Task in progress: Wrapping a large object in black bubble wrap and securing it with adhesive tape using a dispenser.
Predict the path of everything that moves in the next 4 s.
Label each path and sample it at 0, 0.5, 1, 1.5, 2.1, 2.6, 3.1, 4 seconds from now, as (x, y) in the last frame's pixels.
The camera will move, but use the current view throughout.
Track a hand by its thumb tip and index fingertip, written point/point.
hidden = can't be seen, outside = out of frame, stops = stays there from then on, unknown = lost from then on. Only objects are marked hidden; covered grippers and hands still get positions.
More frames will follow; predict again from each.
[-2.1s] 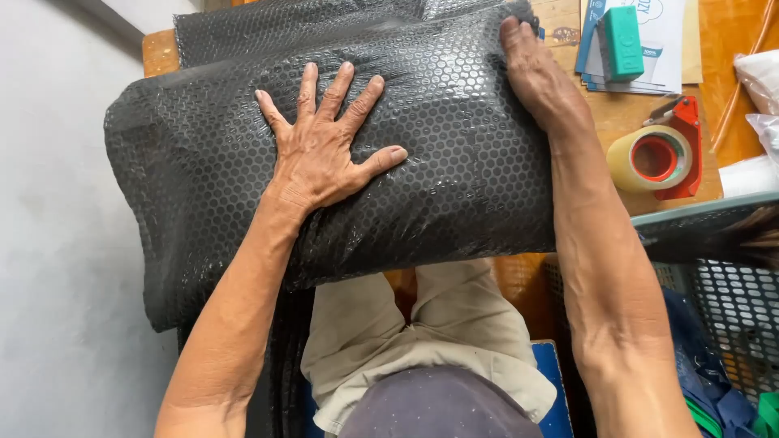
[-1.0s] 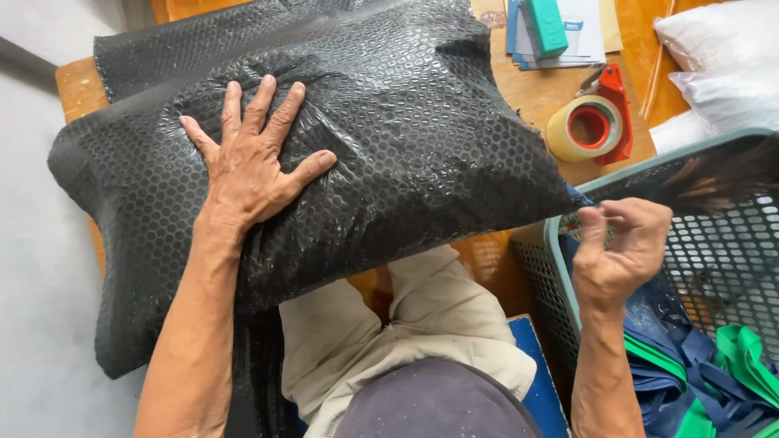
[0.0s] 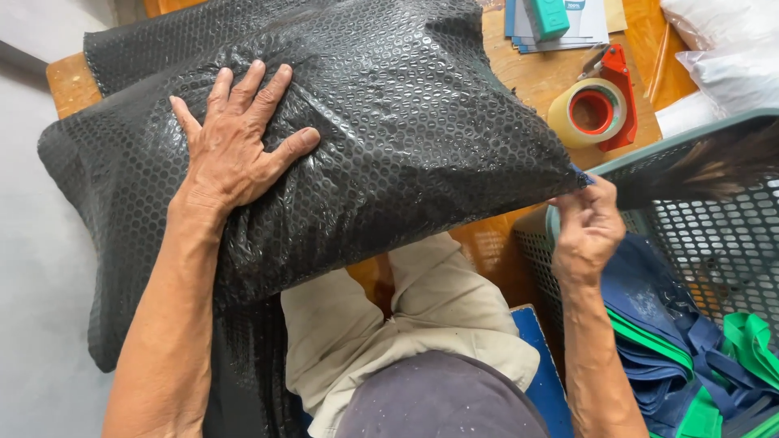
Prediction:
black bubble-wrapped package: (304, 152) (303, 153) (279, 158) (263, 169) (284, 140) (309, 136) (316, 134) (308, 119)
left hand: (312, 133)/(288, 70) (301, 133)/(279, 66) (272, 242)/(208, 164) outside/(48, 230) (87, 82)/(76, 91) (97, 74)/(69, 83) (104, 89)/(71, 90) (57, 33)/(40, 37)
right hand: (562, 189)/(568, 189) (268, 132)/(261, 67) (258, 114)/(260, 55) (254, 121)/(264, 52) outside outside outside outside

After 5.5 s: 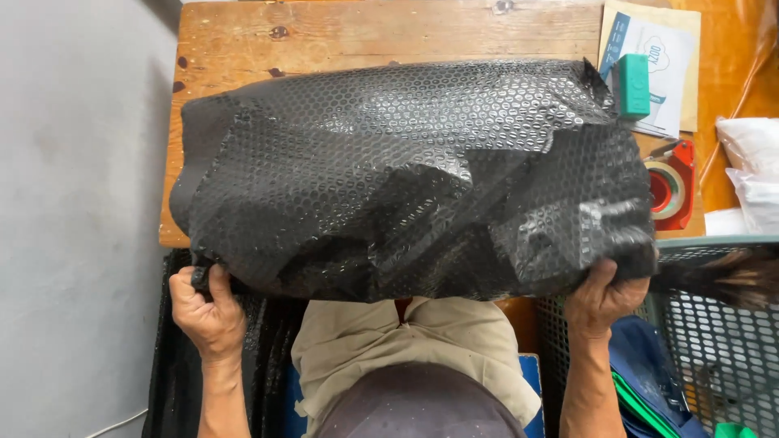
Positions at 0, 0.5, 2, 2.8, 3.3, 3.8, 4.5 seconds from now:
black bubble-wrapped package: (414, 183) (404, 177) (393, 159) (398, 160) (402, 164) (406, 165) (409, 163)
left hand: (216, 269)/(211, 285) (201, 262)/(181, 274) (182, 184)/(170, 171) (182, 154)/(170, 164) (390, 118)/(375, 65) (416, 127)/(394, 106) (405, 115)/(402, 94)
right hand: (611, 263)/(638, 238) (604, 220)/(612, 215) (618, 144)/(622, 144) (612, 150)/(610, 175) (610, 155)/(604, 178) (622, 162)/(613, 182) (422, 118)/(429, 106)

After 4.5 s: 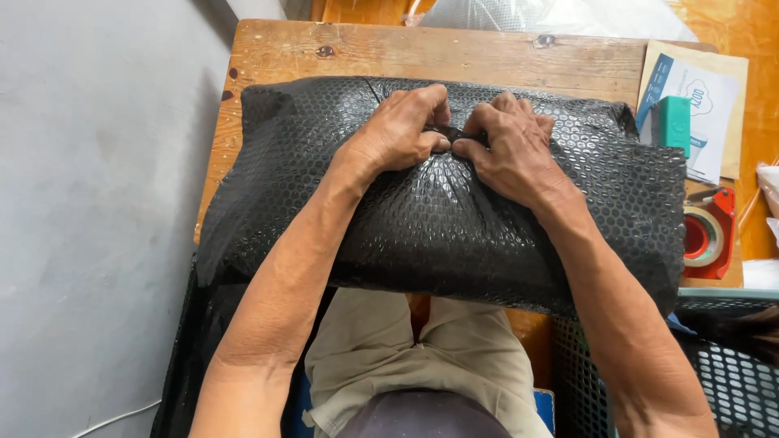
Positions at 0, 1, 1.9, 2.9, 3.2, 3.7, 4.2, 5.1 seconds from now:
black bubble-wrapped package: (444, 192) (427, 195) (447, 204) (442, 199) (450, 203) stops
red tape dispenser with tape roll: (706, 235) (706, 235) (706, 235) (706, 235) (706, 235) (707, 230) (655, 210) (491, 145)
left hand: (445, 146)/(444, 126) (446, 145)/(431, 142) (398, 143)/(355, 140) (462, 239)/(445, 166) (463, 227)/(451, 160) (462, 212)/(448, 147) (458, 194)/(442, 137) (424, 107)/(452, 106)
right hand: (461, 150)/(469, 139) (565, 168)/(589, 130) (427, 203)/(432, 151) (495, 206)/(527, 145) (514, 193)/(545, 139) (687, 239)/(702, 235) unknown

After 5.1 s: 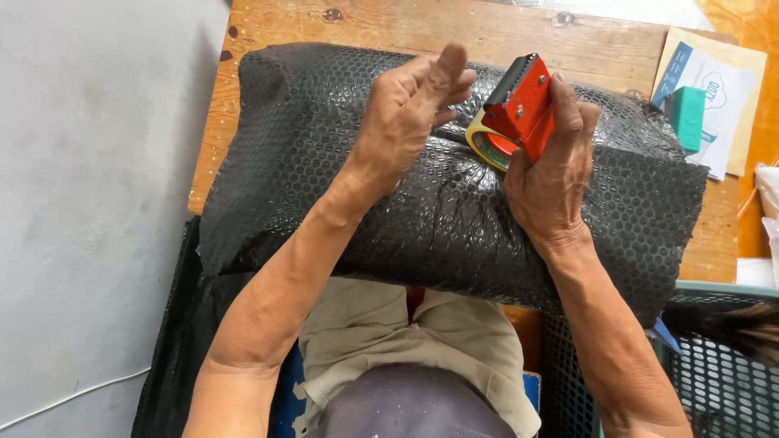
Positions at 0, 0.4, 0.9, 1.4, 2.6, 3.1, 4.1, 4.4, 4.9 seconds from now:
red tape dispenser with tape roll: (511, 118) (504, 116) (498, 115) (483, 115) (463, 113) (475, 106) (528, 98) (603, 105) (734, 229)
strip of clear adhesive tape: hidden (480, 82) (480, 78) (461, 55) (396, 37) (465, 35) hidden hidden outside
left hand: (450, 67)/(473, 74) (483, 67)/(470, 47) (485, 68)/(468, 53) (465, 45)/(443, 6) outside/(341, 5) (454, 2)/outside (514, 11)/outside (483, 73)/(430, 7) (496, 64)/(421, 5)
right hand: (531, 131)/(558, 84) (534, 137)/(553, 82) (529, 132)/(547, 81) (504, 118)/(529, 80) (481, 120)/(505, 84) (497, 118)/(507, 80) (540, 127)/(594, 63) (589, 128)/(670, 68) (723, 248)/(727, 232)

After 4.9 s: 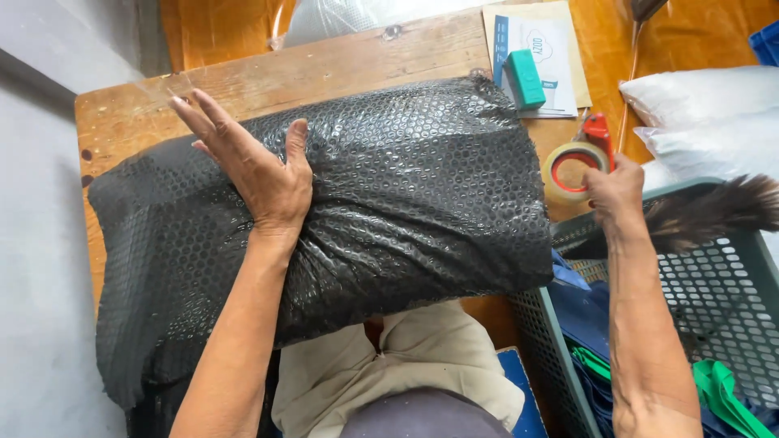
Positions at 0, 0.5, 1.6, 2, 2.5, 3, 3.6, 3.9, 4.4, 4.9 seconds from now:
red tape dispenser with tape roll: (581, 163) (566, 180) stops
strip of clear adhesive tape: (168, 90) (188, 100) (204, 55) (352, 157) (367, 156) (326, 161) (301, 153) (308, 167) stops
left hand: (299, 113)/(194, 95) (222, 134)/(169, 95) (259, 138)/(167, 106) (324, 141)/(316, 154) (314, 187)/(307, 180) (306, 180)/(302, 177) (302, 177)/(301, 175) (301, 177)/(301, 174) (297, 174)/(297, 173) (295, 171)/(296, 174)
right hand: (588, 179)/(586, 164) (569, 129)/(612, 99) (245, 56)/(251, 53) (353, 207)/(365, 155) (366, 202)/(383, 154) (326, 172)/(332, 164) (307, 154)/(318, 152) (306, 161)/(317, 151) (312, 177)/(325, 151) (298, 178)/(330, 148)

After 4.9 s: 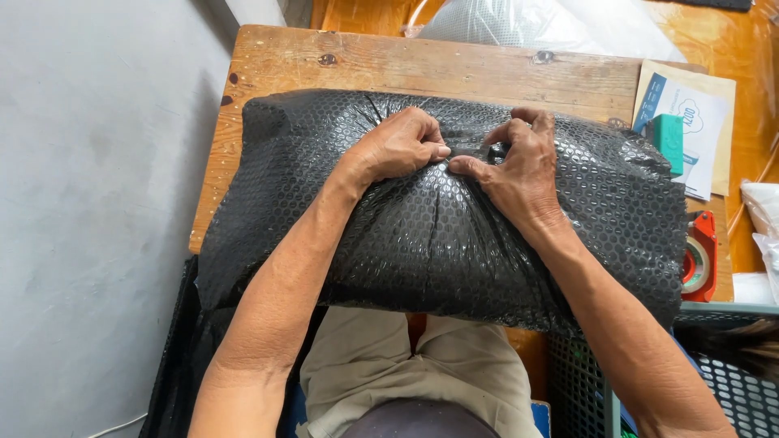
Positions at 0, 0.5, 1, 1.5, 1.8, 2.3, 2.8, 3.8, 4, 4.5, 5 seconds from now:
black bubble-wrapped package: (444, 207) (446, 206) (445, 204) (441, 205) (443, 205) (437, 209) (443, 202) (457, 203) (460, 206) (427, 186) (420, 166)
left hand: (448, 153)/(444, 156) (448, 156)/(443, 161) (444, 153)/(429, 164) (446, 154)/(432, 165) (445, 156)/(430, 165) (445, 159)/(430, 169) (448, 156)/(437, 165) (454, 123)/(430, 89) (428, 106)/(391, 82) (337, 199)/(315, 239) (497, 279)/(480, 262)
right hand: (451, 161)/(491, 144) (446, 151)/(519, 99) (483, 123)/(498, 93) (473, 148)/(516, 82) (439, 126)/(487, 60) (445, 173)/(500, 77) (446, 223)/(482, 155) (560, 161)/(615, 123) (560, 317)/(585, 308) (497, 113)/(537, 93) (393, 85)/(394, 61)

